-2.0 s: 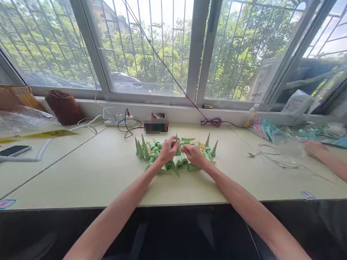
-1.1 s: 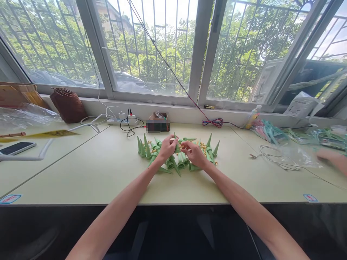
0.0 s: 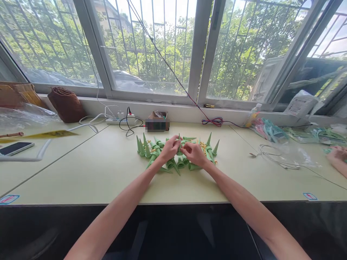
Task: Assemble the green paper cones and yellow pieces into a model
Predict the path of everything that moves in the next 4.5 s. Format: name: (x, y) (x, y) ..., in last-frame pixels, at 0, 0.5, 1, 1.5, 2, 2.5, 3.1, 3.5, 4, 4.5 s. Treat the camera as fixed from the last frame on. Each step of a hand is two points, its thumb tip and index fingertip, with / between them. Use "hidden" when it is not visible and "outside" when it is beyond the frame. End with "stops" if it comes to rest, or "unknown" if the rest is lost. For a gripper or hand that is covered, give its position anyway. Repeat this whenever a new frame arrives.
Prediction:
left hand: (182, 141)/(183, 142) (183, 142)/(184, 144) (183, 143)/(183, 146) (183, 143)/(183, 145) (182, 139)/(180, 142) (187, 147)/(182, 148) (186, 147)/(182, 149) (187, 148)/(182, 149) (187, 148)/(181, 149) (182, 141)/(177, 145)
right hand: (181, 149)/(185, 153) (182, 151)/(188, 154) (183, 152)/(188, 155) (182, 151)/(188, 155) (194, 137)/(194, 142) (191, 145)/(188, 144) (193, 148)/(187, 144) (193, 149)/(187, 146) (192, 148)/(186, 147) (196, 146)/(188, 141)

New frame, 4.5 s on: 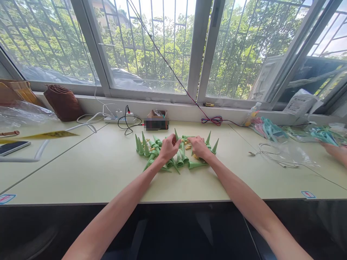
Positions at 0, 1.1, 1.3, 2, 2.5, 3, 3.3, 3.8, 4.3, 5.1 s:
right hand: (195, 145)/(187, 140) (190, 146)/(183, 142) (188, 147)/(182, 143) (188, 148)/(182, 144) (188, 144)/(185, 141) (187, 141)/(184, 138) stops

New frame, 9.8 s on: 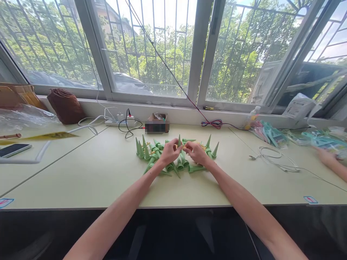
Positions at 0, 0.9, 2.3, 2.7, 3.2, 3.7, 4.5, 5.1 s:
green cone: (179, 142) (178, 144) (179, 146) (179, 146) stops
left hand: (182, 147)/(181, 147) (182, 148)/(182, 147) (181, 152)/(182, 150) (181, 151)/(183, 150) (181, 151)/(182, 150) (180, 152)/(182, 151) (180, 153)/(180, 154) (180, 153)/(180, 154)

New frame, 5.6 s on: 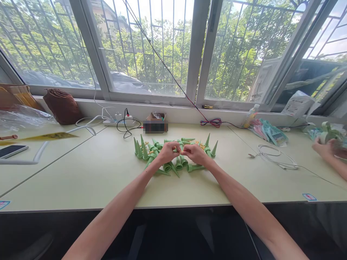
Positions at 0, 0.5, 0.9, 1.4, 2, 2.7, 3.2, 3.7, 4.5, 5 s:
green cone: (177, 148) (177, 148) (177, 149) (178, 147) (177, 145) (168, 133) (137, 128) (138, 145) (137, 147) (139, 145)
small yellow piece: hidden hidden hidden hidden hidden (172, 134) (143, 132) hidden hidden hidden
left hand: (179, 153)/(179, 154) (180, 153)/(179, 154) (180, 153)/(179, 154) (180, 152)/(180, 151) (182, 147)/(182, 148) (172, 134)/(171, 136) (143, 132)/(142, 132) (147, 142)/(145, 143) (148, 153)/(132, 137) (153, 153)/(144, 142)
right hand: (181, 153)/(188, 155) (181, 152)/(189, 155) (181, 152)/(190, 155) (182, 149)/(189, 155) (186, 140)/(189, 149) (185, 142)/(190, 151) stops

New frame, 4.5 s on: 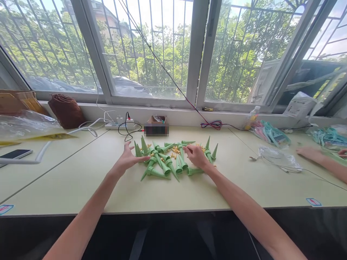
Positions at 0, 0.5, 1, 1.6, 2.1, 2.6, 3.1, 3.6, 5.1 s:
green cone: (138, 150) (140, 148) (146, 148) (147, 150) stops
green cone: (145, 147) (145, 145) (151, 145) (153, 147) stops
green cone: (148, 169) (146, 167) (151, 163) (154, 174) (154, 174) (161, 180) (146, 173) (143, 175) (143, 175)
left hand: (148, 156)/(132, 141) (154, 156)/(145, 145) (159, 153)/(151, 146) (160, 155)/(145, 141) (159, 155)/(145, 142) (162, 185)/(164, 169) (162, 178)/(169, 165) (172, 162)/(181, 151) (177, 142)/(175, 140)
right hand: (184, 147)/(189, 155) (184, 147)/(190, 155) (184, 147)/(190, 155) (183, 147)/(189, 155) (182, 147)/(189, 155) (183, 147)/(189, 155) (182, 148)/(188, 156) (183, 145)/(188, 154) (190, 151)/(187, 153)

